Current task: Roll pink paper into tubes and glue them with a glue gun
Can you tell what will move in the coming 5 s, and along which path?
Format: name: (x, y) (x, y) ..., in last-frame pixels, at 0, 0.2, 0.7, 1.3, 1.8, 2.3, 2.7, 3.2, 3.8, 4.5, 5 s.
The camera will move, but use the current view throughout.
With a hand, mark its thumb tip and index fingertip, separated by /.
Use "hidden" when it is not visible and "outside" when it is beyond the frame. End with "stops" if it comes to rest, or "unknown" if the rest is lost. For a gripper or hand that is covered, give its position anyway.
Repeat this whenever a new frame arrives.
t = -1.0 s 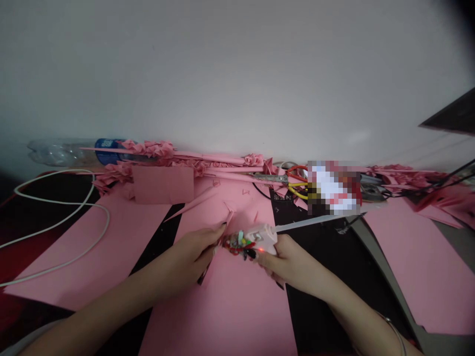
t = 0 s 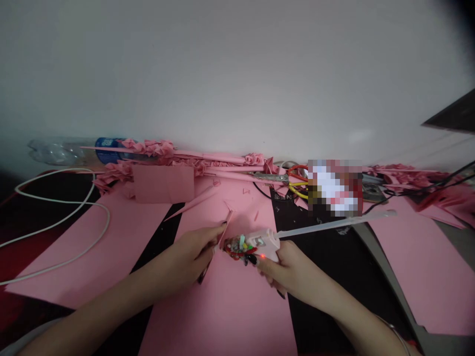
pale pink glue gun: (258, 245) (256, 249) (251, 262) (248, 269) (258, 247) (252, 267) (250, 265) (249, 269) (249, 276) (251, 274) (265, 233)
left hand: (220, 245)/(232, 245) (219, 246)/(230, 247) (219, 244)/(229, 246) (220, 245)/(237, 235) (220, 244)/(234, 243) (218, 244)/(237, 232) (220, 245)/(236, 237) (221, 244)/(236, 234) (219, 244)/(238, 231) (220, 244)/(237, 233) (219, 246)/(236, 240)
right hand: (257, 258)/(264, 273) (256, 263)/(264, 279) (253, 278)/(256, 290) (251, 285)/(252, 294) (255, 259)/(264, 273) (253, 283)/(244, 288) (252, 279)/(244, 285) (251, 283)/(247, 289) (253, 291)/(253, 298) (253, 284)/(261, 290) (265, 243)/(266, 251)

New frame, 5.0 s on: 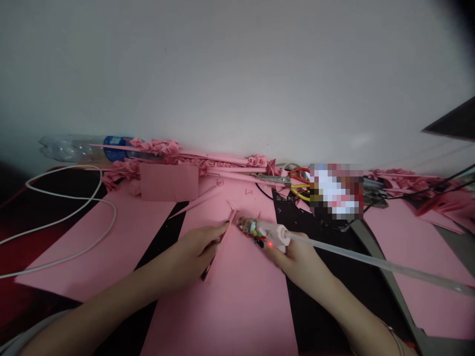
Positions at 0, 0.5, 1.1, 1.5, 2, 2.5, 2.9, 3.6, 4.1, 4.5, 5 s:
pink paper tube: (221, 243) (221, 247) (225, 251) (224, 248) (225, 246) (228, 239) (231, 240) (234, 236) (228, 246) (239, 220) (233, 220)
pale pink glue gun: (267, 233) (282, 214) (285, 217) (284, 217) (283, 217) (288, 215) stops
left hand: (223, 244)/(239, 239) (225, 244)/(247, 233) (233, 244)/(254, 230) (222, 252)/(239, 232) (225, 255)/(236, 244) (228, 239)/(226, 251) (227, 246)/(226, 246) (231, 233)/(230, 238) (234, 240)/(232, 239) (234, 227)/(237, 219) (231, 223)/(227, 225)
right hand: (268, 243)/(268, 251) (292, 225)/(286, 208) (313, 234)/(299, 207) (316, 216)/(311, 196) (298, 224)/(286, 213) (237, 228)/(229, 219) (242, 238)/(244, 233) (265, 221)/(260, 223) (258, 240)/(254, 238) (267, 222)/(267, 233) (260, 232)/(257, 222)

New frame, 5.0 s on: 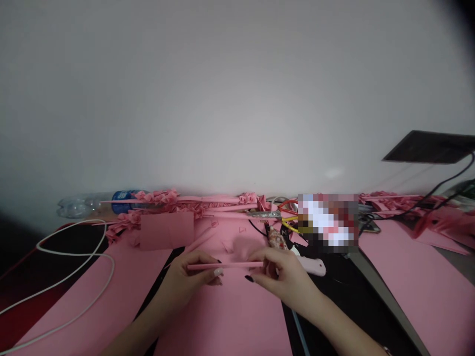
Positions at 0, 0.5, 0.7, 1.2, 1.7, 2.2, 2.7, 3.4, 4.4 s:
pink paper tube: (225, 265) (229, 286) (229, 285) (231, 281) (235, 274) (234, 272) (236, 262) (236, 254) (239, 253)
left hand: (222, 269)/(219, 271) (232, 291)/(231, 297) (233, 290)/(233, 294) (226, 284)/(228, 290) (220, 278)/(222, 282) (219, 275)/(222, 276) (215, 267)/(218, 267) (209, 261)/(211, 258) (213, 259)/(212, 257)
right hand: (251, 276)/(247, 265) (244, 289)/(239, 291) (246, 286)/(239, 291) (248, 282)/(244, 290) (252, 275)/(251, 284) (254, 271)/(252, 281) (261, 262)/(259, 270) (271, 252)/(260, 254) (276, 248)/(260, 245)

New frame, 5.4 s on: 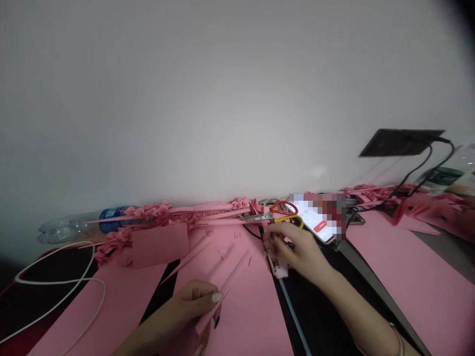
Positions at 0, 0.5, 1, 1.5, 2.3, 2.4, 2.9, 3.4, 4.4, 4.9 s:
pink paper tube: (223, 292) (218, 274) (203, 261) (188, 257) (188, 260) (188, 262) (189, 267) stops
red and yellow handled scissors: (269, 217) (270, 217) (279, 214) (252, 256) (255, 274) (254, 274) (255, 277) (256, 278) stops
left hand: (223, 294)/(210, 323) (221, 278)/(222, 294) (217, 270)/(214, 274) (209, 264)/(209, 263) (208, 264)/(207, 265) (210, 268)/(208, 267) (211, 270)/(209, 270) (212, 276)/(210, 272) (211, 277)/(204, 277) (212, 276)/(203, 278)
right hand: (277, 238)/(266, 234) (298, 221)/(281, 210) (304, 217)/(297, 212) (270, 265)/(272, 266) (268, 287)/(270, 277) (268, 290)/(268, 277) (270, 290)/(270, 280) (266, 293)/(271, 280) (269, 292)/(275, 283) (269, 293)/(275, 284)

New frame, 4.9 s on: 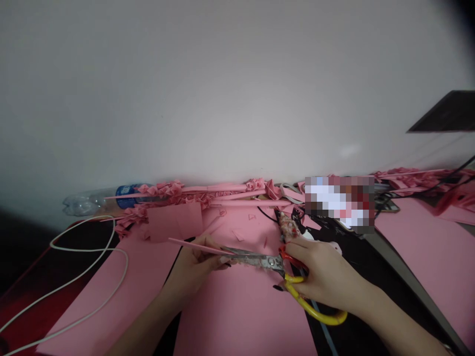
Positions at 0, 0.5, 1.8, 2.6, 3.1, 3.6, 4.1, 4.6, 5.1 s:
pink paper tube: (206, 248) (205, 248) (207, 255) (206, 255) (208, 260) (207, 263) (206, 263) (206, 266) (206, 271)
red and yellow handled scissors: (275, 263) (276, 263) (272, 268) (272, 263) (271, 271) (272, 275) (271, 275) stops
left hand: (230, 256)/(220, 258) (231, 254)/(221, 257) (232, 264)/(221, 263) (232, 264)/(222, 262) (233, 272)/(224, 269) (236, 275)/(221, 271) (234, 275)/(222, 271) (235, 275)/(225, 273) (237, 280)/(226, 276)
right hand: (288, 276)/(295, 269) (286, 277)/(296, 271) (280, 288)/(293, 276) (289, 280)/(288, 266) (285, 291)/(288, 275) (283, 296)/(293, 281) (279, 302)/(293, 283) (281, 300)/(296, 285) (286, 297)/(289, 284)

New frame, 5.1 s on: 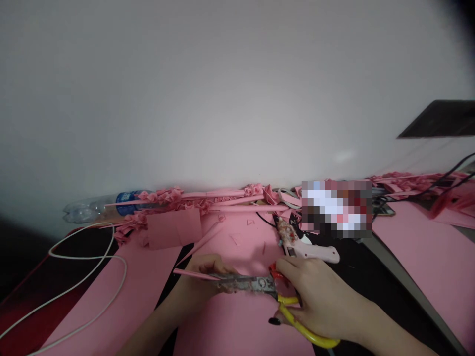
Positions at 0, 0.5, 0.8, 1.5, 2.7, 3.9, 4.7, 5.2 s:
pink paper tube: (205, 277) (205, 273) (206, 273) (205, 257) (209, 256) (203, 255) (236, 270) (226, 284)
red and yellow handled scissors: (268, 284) (268, 283) (268, 283) (279, 256) (274, 270) (294, 231) (281, 196) (280, 199)
left hand: (235, 286)/(224, 283) (233, 283)/(226, 283) (234, 286)/(226, 283) (227, 259)/(217, 264) (232, 268)/(223, 267) (229, 261)/(222, 263) (230, 258)/(223, 271) (228, 258)/(223, 270)
right hand: (284, 303)/(287, 289) (276, 311)/(286, 288) (274, 312)/(287, 289) (285, 279)/(292, 264) (291, 284)/(291, 278) (304, 243)/(317, 249) (292, 201)/(295, 201) (286, 232)/(288, 245)

